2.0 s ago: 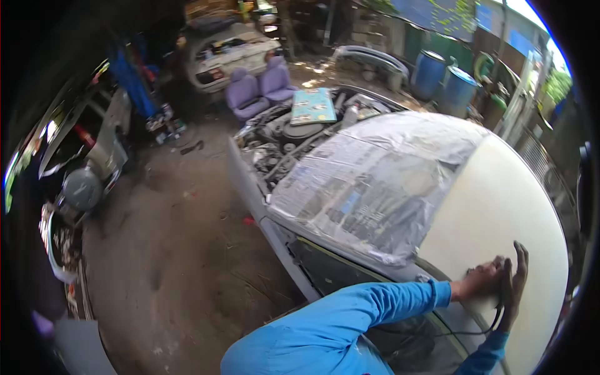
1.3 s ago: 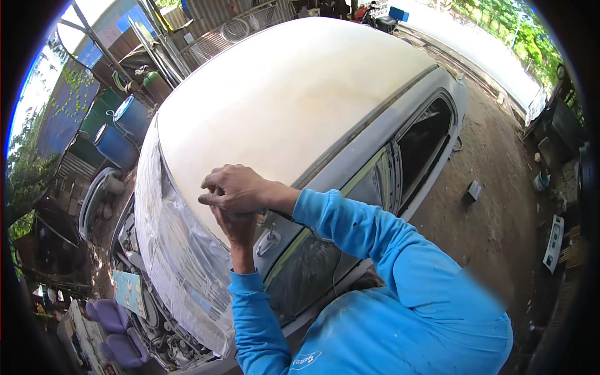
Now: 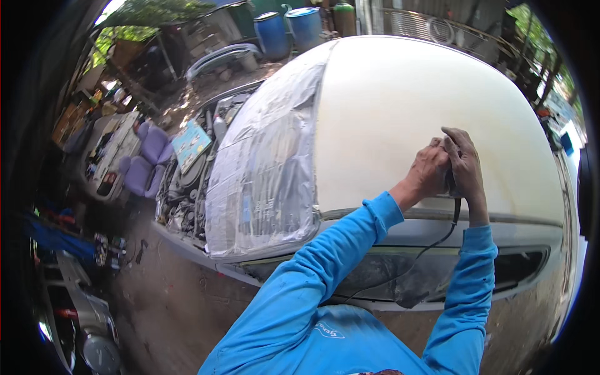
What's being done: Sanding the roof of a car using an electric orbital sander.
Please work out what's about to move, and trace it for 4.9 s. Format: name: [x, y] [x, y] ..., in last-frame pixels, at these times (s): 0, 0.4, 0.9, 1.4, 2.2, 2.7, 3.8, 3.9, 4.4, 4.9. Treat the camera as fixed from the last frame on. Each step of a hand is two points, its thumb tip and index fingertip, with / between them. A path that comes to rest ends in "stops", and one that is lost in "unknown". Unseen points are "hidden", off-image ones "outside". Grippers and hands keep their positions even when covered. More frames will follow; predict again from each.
orange and grey corded orbital sander: [449, 180] [375, 157] [406, 152] [449, 166] [382, 141] [477, 156] [377, 125] [381, 126] [478, 135] [464, 126]
left hand: [455, 177]/[457, 157] [388, 153]/[375, 130] [416, 150]/[406, 131] [429, 168]/[418, 120] [141, 247]/[132, 245] [246, 274]/[240, 272] [275, 234]/[267, 227] [276, 233]/[268, 226] [281, 223]/[273, 220] [282, 223]/[274, 218]
right hand: [448, 139]/[446, 131] [355, 120]/[354, 114] [395, 113]/[391, 106] [446, 135]/[447, 125] [377, 118]/[371, 108] [475, 130]/[479, 116] [365, 113]/[373, 93] [372, 110]/[380, 92] [479, 114]/[483, 109] [465, 105]/[468, 101]

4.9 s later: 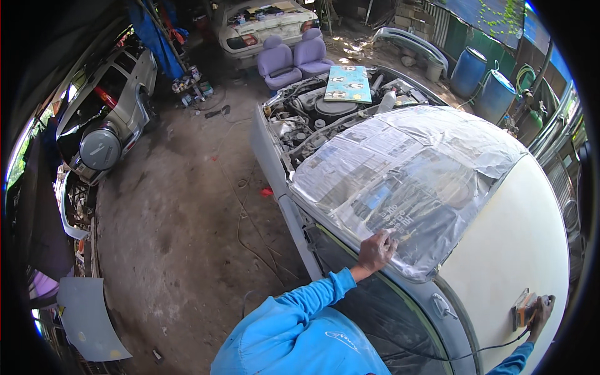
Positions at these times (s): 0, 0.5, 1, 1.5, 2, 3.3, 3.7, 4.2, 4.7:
orange and grey corded orbital sander: [528, 309] [514, 253] [522, 284] [510, 360] [504, 355] [500, 334] [495, 312] [501, 343] outside
left hand: [396, 242]/[394, 231] [394, 241]/[393, 230] [378, 229]/[381, 222] [371, 215]/[378, 209] [378, 222]/[380, 213] [378, 225]/[381, 216] [480, 302]/[504, 279] [503, 347]/[524, 334] unknown
right hand: [542, 298]/[545, 298] [524, 240]/[527, 234] [530, 273]/[541, 268] [522, 353]/[527, 357] [515, 349]/[524, 349] [510, 326]/[521, 324] [517, 303]/[523, 301] outside outside

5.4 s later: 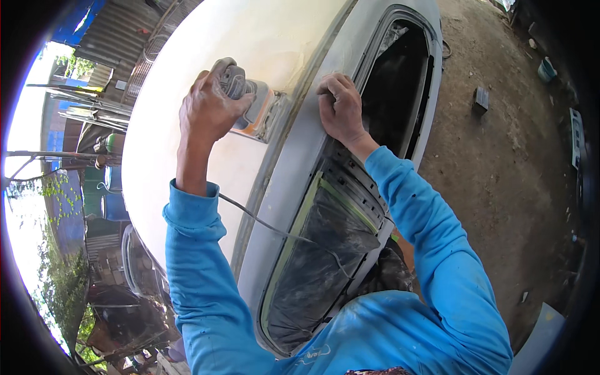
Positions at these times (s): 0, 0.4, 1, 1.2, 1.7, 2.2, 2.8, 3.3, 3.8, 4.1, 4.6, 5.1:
orange and grey corded orbital sander: [247, 102] [275, 59] [276, 70] [260, 93] [260, 90] [210, 125] [182, 181] [203, 175] [188, 221] [224, 163] [187, 233] [219, 185]
left hand: [250, 93]/[231, 63] [281, 47]/[260, 18] [281, 60]/[263, 28] [265, 85]/[246, 54] [260, 80]/[237, 49] [207, 115]/[183, 93] [175, 171]/[152, 159] [201, 166]/[172, 149] [181, 212]/[154, 203] [220, 154]/[187, 132] [181, 228]/[153, 219] [209, 176]/[176, 159]
right hand: [328, 93]/[324, 91] [324, 94]/[322, 94] [327, 93]/[323, 91] [326, 93]/[323, 91] [325, 94]/[322, 93] [320, 98]/[309, 90] [322, 91]/[311, 85] [324, 87]/[314, 82] stops

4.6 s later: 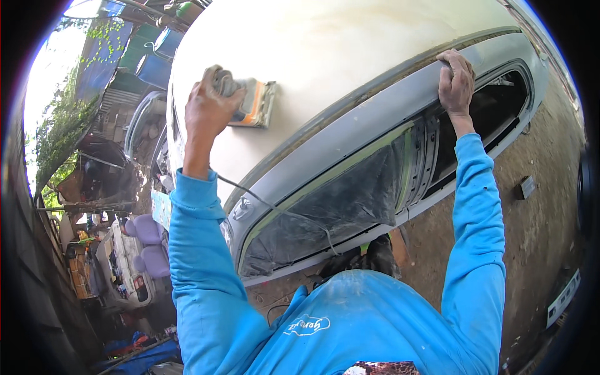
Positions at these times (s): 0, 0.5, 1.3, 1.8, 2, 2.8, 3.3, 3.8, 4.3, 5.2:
orange and grey corded orbital sander: [245, 99] [316, 72] [225, 124] [292, 91] [241, 125] [229, 104] [228, 137] [225, 58] [280, 15] [348, 6]
left hand: [243, 89]/[217, 68] [315, 58]/[291, 26] [222, 114]/[198, 96] [286, 85]/[262, 56] [236, 118]/[212, 95] [224, 95]/[201, 76] [220, 132]/[200, 107] [225, 45]/[205, 33] [282, 1]/outside outside

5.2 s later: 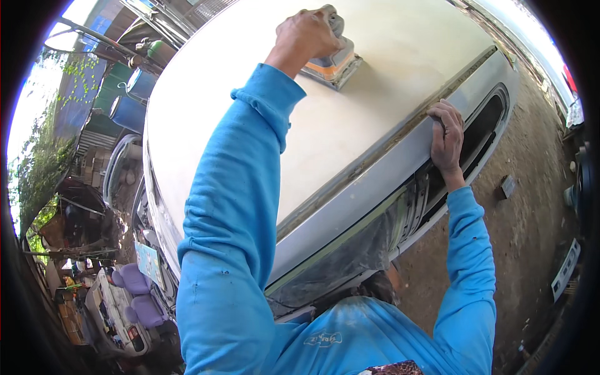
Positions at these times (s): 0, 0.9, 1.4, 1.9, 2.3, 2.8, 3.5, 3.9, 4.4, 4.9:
orange and grey corded orbital sander: [331, 56] [334, 48] [312, 89] [241, 91] [272, 52] [208, 100] [166, 151] [183, 119] [225, 81] [174, 149]
left hand: [337, 42]/[324, 18] [366, 44]/[348, 33] [219, 193]/[213, 180] [212, 229]/[203, 222] [206, 210]/[201, 204] [213, 211]/[204, 204] stops
right hand: [438, 122]/[433, 112] [436, 79]/[432, 66] [295, 73]/[299, 37] [225, 82]/[214, 62] [254, 44]/[249, 28] [193, 94]/[183, 82] [152, 151]/[144, 143] [168, 117]/[164, 104] [207, 75]/[205, 60] [159, 148]/[153, 136]

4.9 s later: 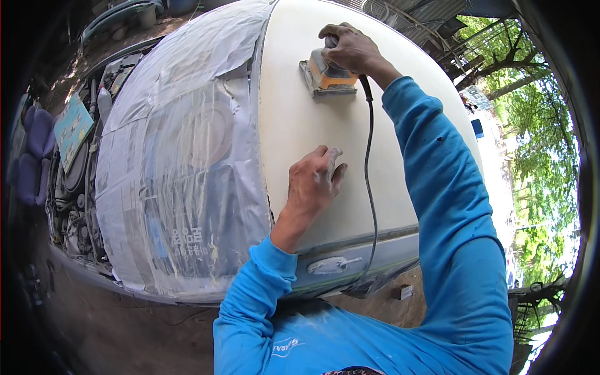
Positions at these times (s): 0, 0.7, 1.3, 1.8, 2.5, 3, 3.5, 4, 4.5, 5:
orange and grey corded orbital sander: [330, 70] [376, 88] [459, 169] [461, 160] [454, 143] [450, 136] [437, 122] [453, 140] [450, 136] [423, 111]
left hand: [338, 166]/[338, 153] [325, 163]/[326, 151] stops
right hand: [327, 53]/[324, 36] [377, 68]/[378, 55] [468, 157]/[471, 151] [470, 149]/[473, 144] [461, 133]/[464, 123] [455, 126]/[457, 115] [443, 112]/[444, 98] [459, 130]/[462, 120] [456, 126]/[459, 116] [429, 99]/[428, 84]

